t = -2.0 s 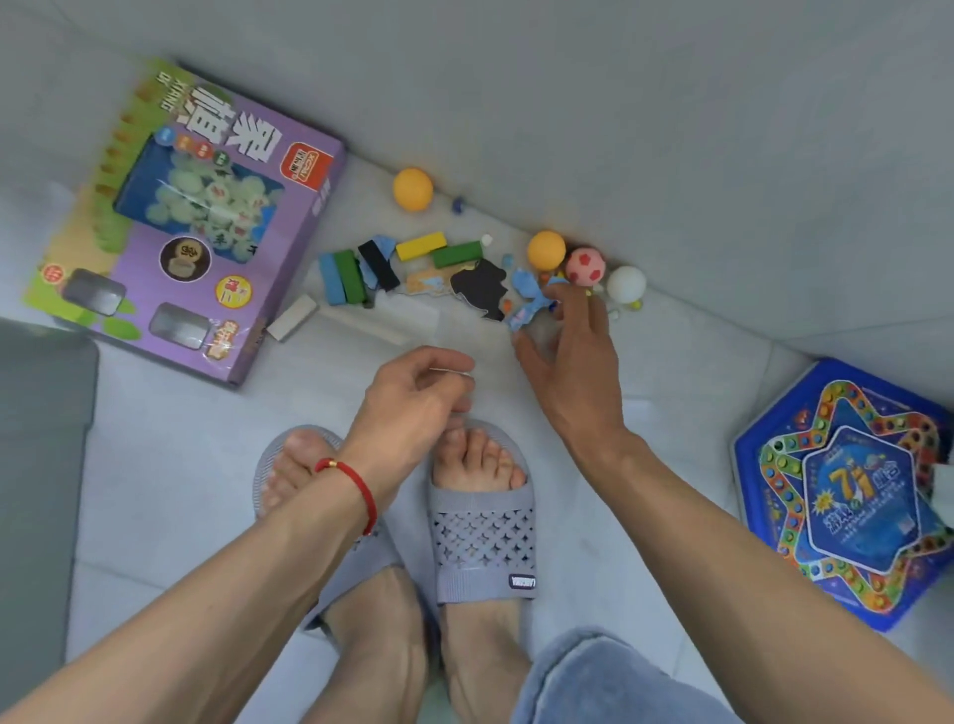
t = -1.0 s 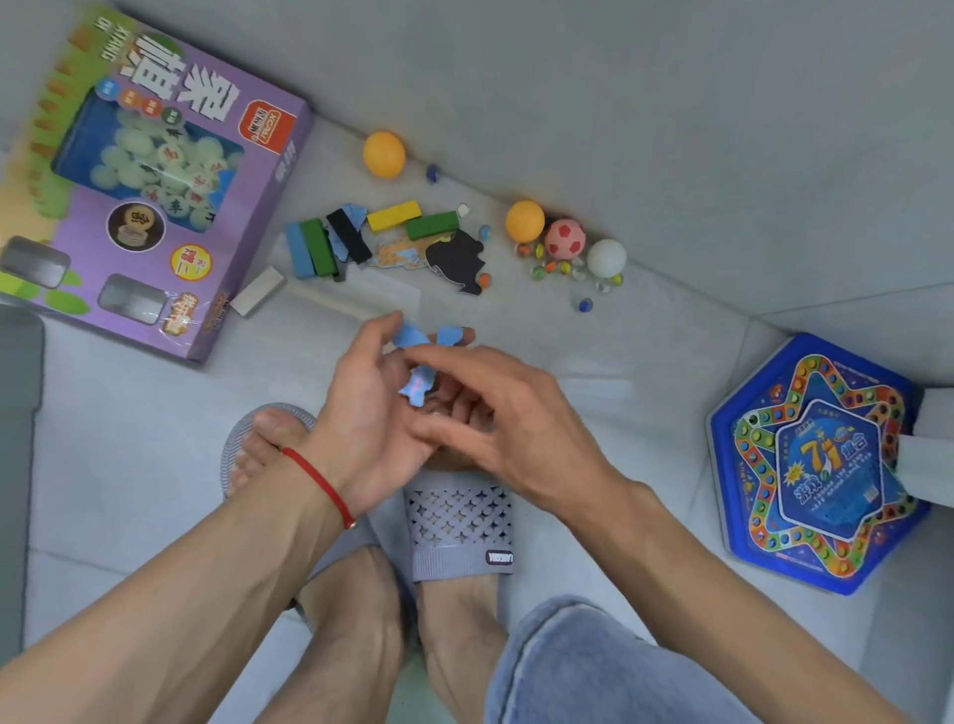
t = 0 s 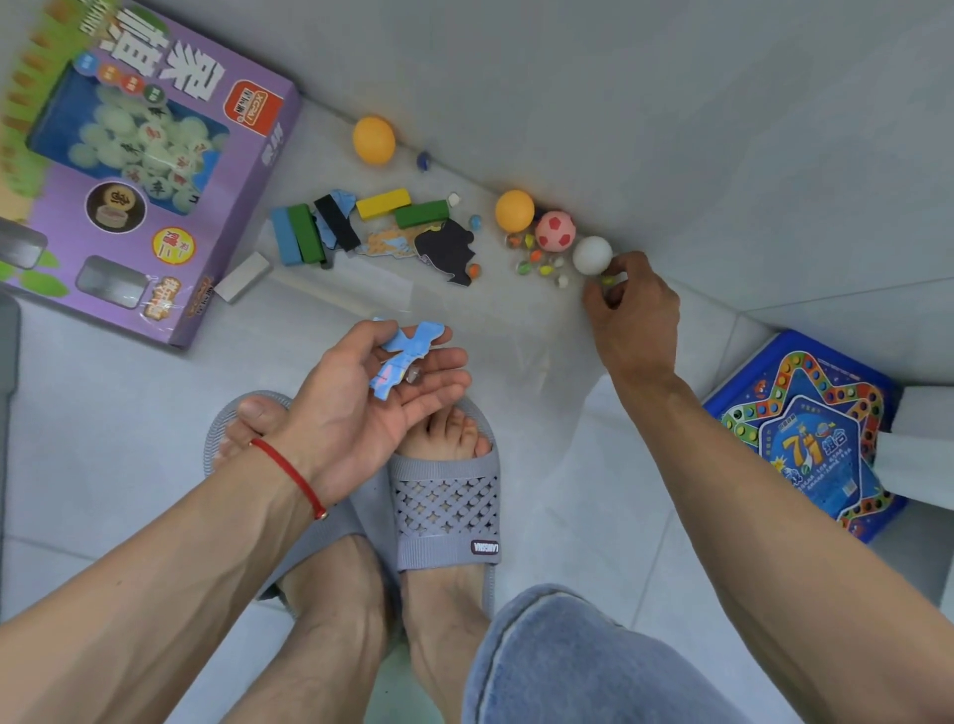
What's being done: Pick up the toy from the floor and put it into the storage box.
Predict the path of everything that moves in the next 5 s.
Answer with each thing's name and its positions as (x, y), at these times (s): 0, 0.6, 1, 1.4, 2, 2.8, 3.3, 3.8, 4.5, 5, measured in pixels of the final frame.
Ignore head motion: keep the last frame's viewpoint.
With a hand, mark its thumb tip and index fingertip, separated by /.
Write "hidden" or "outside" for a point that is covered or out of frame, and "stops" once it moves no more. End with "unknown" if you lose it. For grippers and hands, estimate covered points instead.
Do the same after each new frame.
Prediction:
slim blue puzzle piece: (405, 357) (387, 367) (378, 366) (378, 367) (14, 486) hidden hidden hidden hidden hidden
handful of marbles: (613, 281) (614, 346) (536, 350) (505, 367) (406, 422) hidden hidden hidden hidden hidden
white block: (241, 276) (241, 276) (241, 276) (241, 276) (241, 276) (241, 276) hidden hidden (314, 309) outside
green block: (306, 233) (306, 233) (306, 233) (306, 233) (306, 233) (306, 233) (306, 233) (306, 233) (331, 313) outside
black block with blue puzzle piece: (337, 221) (337, 221) (337, 221) (337, 221) (337, 221) (337, 221) (337, 221) (338, 236) (371, 262) (457, 357)
left hand: (399, 326)/(452, 337) (378, 334)/(433, 343) (368, 334)/(424, 340) (369, 337)/(425, 342) outside/(102, 403) unknown
right hand: (596, 282)/(610, 277) (621, 339)/(616, 346) (519, 353)/(538, 356) (521, 337)/(537, 343) (398, 355)/(335, 383) unknown

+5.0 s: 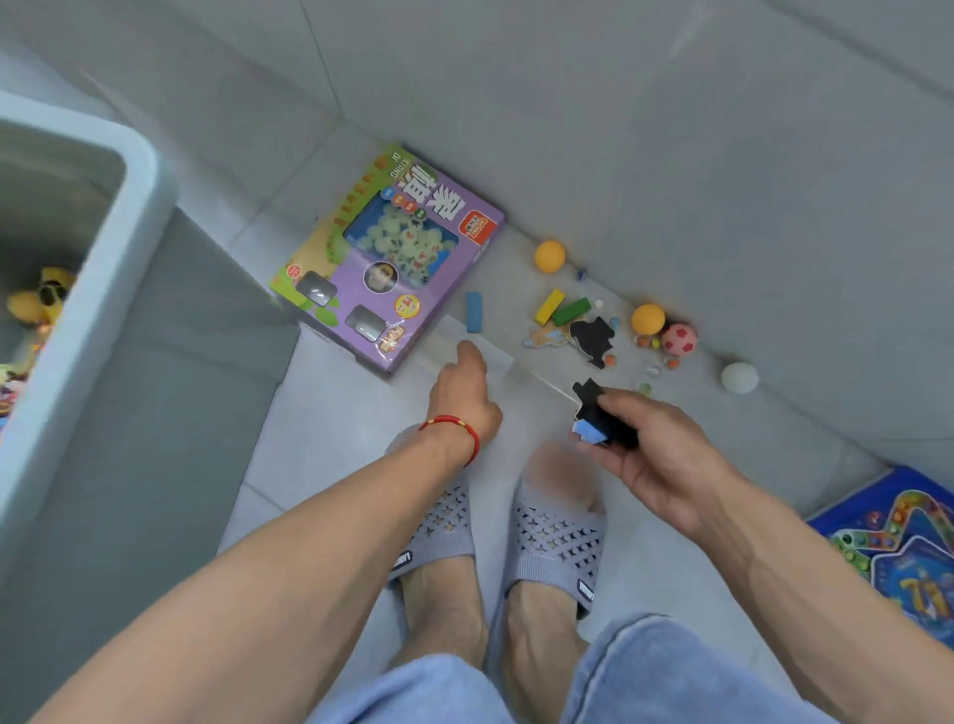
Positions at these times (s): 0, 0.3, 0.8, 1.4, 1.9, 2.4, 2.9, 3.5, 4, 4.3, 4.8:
white block: (347, 384) (135, 412) hidden hidden hidden hidden hidden hidden hidden hidden hidden
green block: (361, 379) (106, 395) outside hidden hidden hidden hidden hidden hidden hidden hidden
black block with blue puzzle piece: (602, 418) (333, 342) hidden hidden hidden hidden hidden hidden hidden hidden hidden
white ball: (739, 378) hidden hidden hidden (585, 411) (507, 412) (107, 437) hidden hidden hidden hidden
pink mini soccer ball: (678, 337) (678, 337) (678, 337) (678, 337) (678, 337) (700, 335) (433, 356) outside hidden hidden hidden
handful of colorful marbles: hidden hidden hidden hidden hidden hidden hidden hidden (661, 372) (656, 388) (535, 423)
left hand: (481, 402)/(478, 367) (203, 391)/(153, 355) outside (633, 347)/(646, 349) (636, 385)/(639, 387) (542, 382)/(549, 382) (36, 443)/(68, 404) (166, 397)/(190, 361) (522, 385)/(540, 382) (550, 402)/(566, 394) (536, 382)/(567, 400)
right hand: (598, 399)/(584, 401) (297, 302)/(281, 325) (365, 366)/(359, 367) (729, 412)/(736, 361) (614, 404)/(629, 358) (700, 330)/(723, 346) (406, 320)/(367, 335) (622, 357)/(618, 374) (631, 392)/(685, 361) (648, 385)/(654, 381) (580, 360)/(588, 350)

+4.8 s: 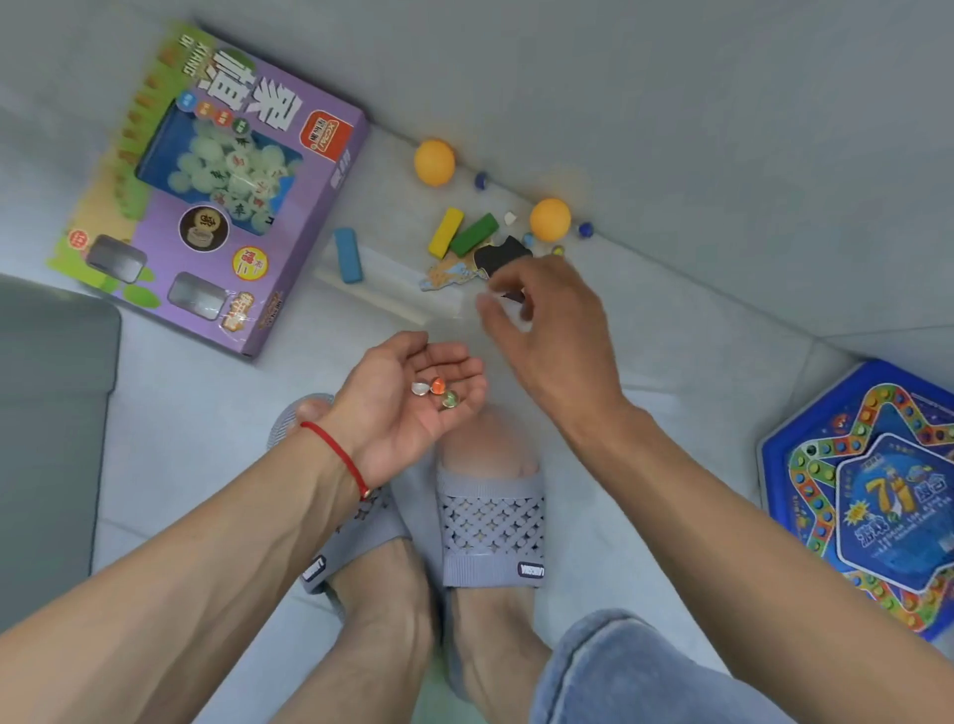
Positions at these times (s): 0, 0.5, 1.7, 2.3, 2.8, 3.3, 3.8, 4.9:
handful of colorful marbles: (437, 391) (423, 387) (424, 387) (417, 377) hidden hidden hidden (383, 374)
blue puzzle piece with black back: (501, 260) (501, 260) (501, 260) (500, 296) (428, 367) (429, 372) (258, 389) (358, 374)
orange ping-pong ball: (550, 219) (550, 219) (550, 219) (550, 219) (547, 226) (530, 288) (233, 409) (322, 412)
left hand: (433, 337)/(473, 355) (420, 336)/(452, 360) (440, 346)/(471, 355) (426, 329)/(461, 342) (430, 324)/(462, 340) (432, 326)/(467, 342) (248, 354)/(271, 354) (338, 378)/(397, 337)
right hand: (480, 301)/(491, 285) (519, 301)/(530, 264) (463, 364)/(470, 358) (504, 299)/(508, 298) (537, 257)/(557, 209) (504, 300)/(520, 252) (405, 376)/(393, 342) (600, 261)/(593, 238)

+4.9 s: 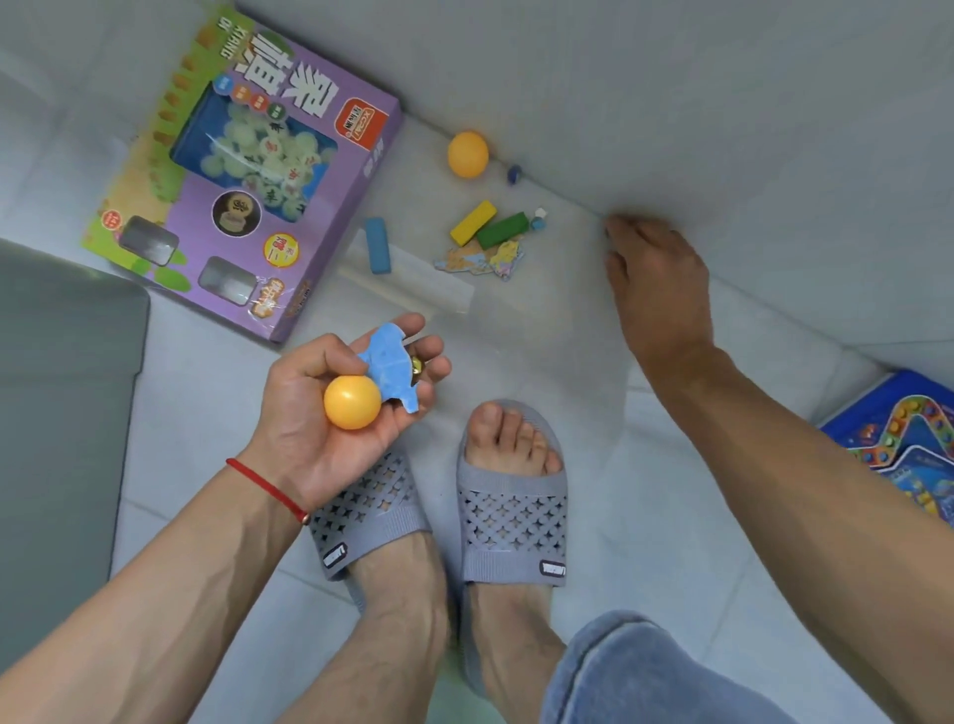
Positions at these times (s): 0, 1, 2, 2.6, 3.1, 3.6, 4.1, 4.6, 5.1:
blue block: (377, 245) (377, 245) (423, 256) (429, 229) (463, 251) hidden hidden hidden hidden
yellow block: (473, 222) (473, 222) (473, 222) (473, 222) (480, 235) (446, 261) (483, 252) (462, 256) (441, 261)
green block: (502, 230) (502, 230) (502, 230) (502, 230) (489, 272) (499, 286) (562, 257) (568, 220) (555, 229)
cartoon figure puzzle piece: (480, 260) (480, 260) (480, 260) (480, 260) (480, 260) (480, 260) (494, 288) (467, 289) (459, 266)

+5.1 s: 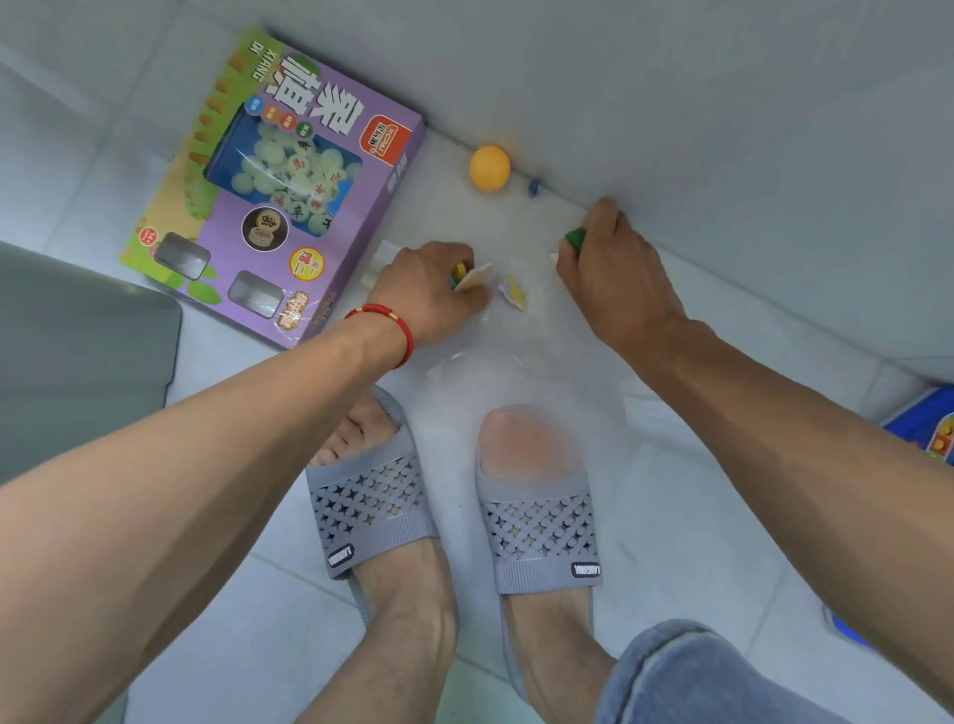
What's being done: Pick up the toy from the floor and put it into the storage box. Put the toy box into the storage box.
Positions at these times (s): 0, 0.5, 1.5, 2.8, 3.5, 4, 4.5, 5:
purple chess game box: (273, 188) (273, 188) (273, 188) (307, 192) outside outside outside outside
orange ping-pong ball: (489, 167) (502, 172) (280, 326) hidden hidden hidden hidden hidden
yellow block: (461, 272) (482, 154) (198, 316) hidden hidden hidden hidden hidden
green block: (575, 239) (552, 272) (479, 376) hidden hidden hidden hidden hidden
cartoon figure puzzle piece: (479, 278) (493, 160) hidden hidden hidden hidden hidden hidden
left hand: (489, 286)/(461, 289) (475, 167)/(474, 134) (282, 315)/(290, 319) outside unknown
right hand: (573, 235)/(602, 215) (568, 226)/(537, 177) (443, 352)/(444, 348) (301, 338)/(260, 289) unknown

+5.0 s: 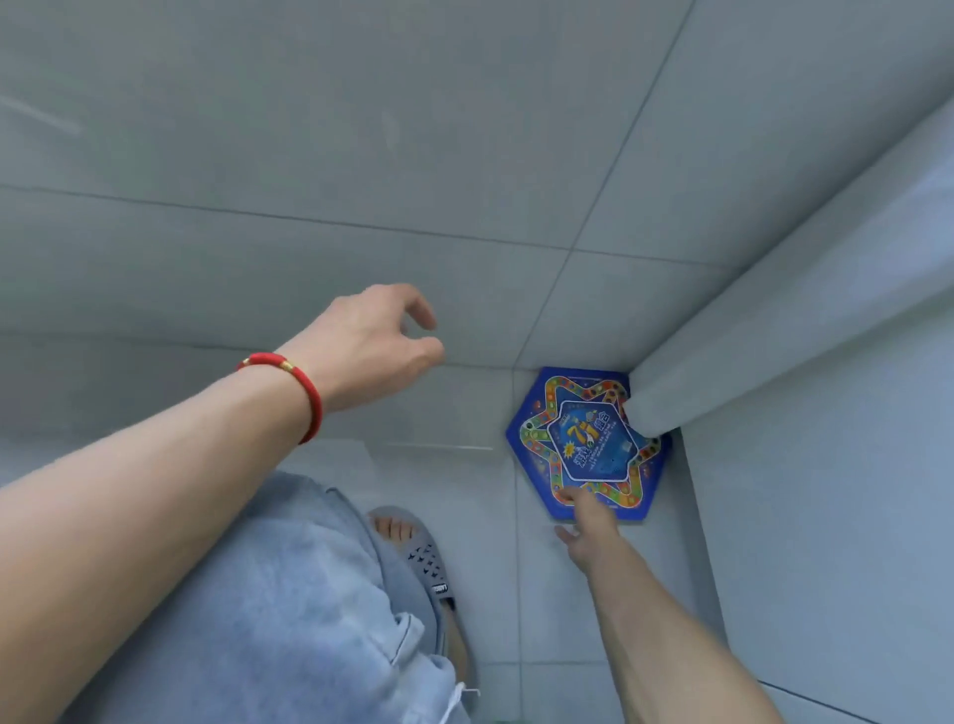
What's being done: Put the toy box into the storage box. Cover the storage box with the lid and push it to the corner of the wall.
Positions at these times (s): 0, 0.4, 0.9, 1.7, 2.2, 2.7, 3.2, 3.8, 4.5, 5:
blue hexagonal game box: (590, 443) (597, 438) (399, 376) outside outside outside outside outside outside hidden
left hand: (435, 342)/(438, 321) (407, 335)/(407, 317) (139, 277)/(127, 246) outside unknown
right hand: (553, 492)/(577, 498) (582, 479)/(588, 492) (414, 423)/(413, 415) outside outside unknown

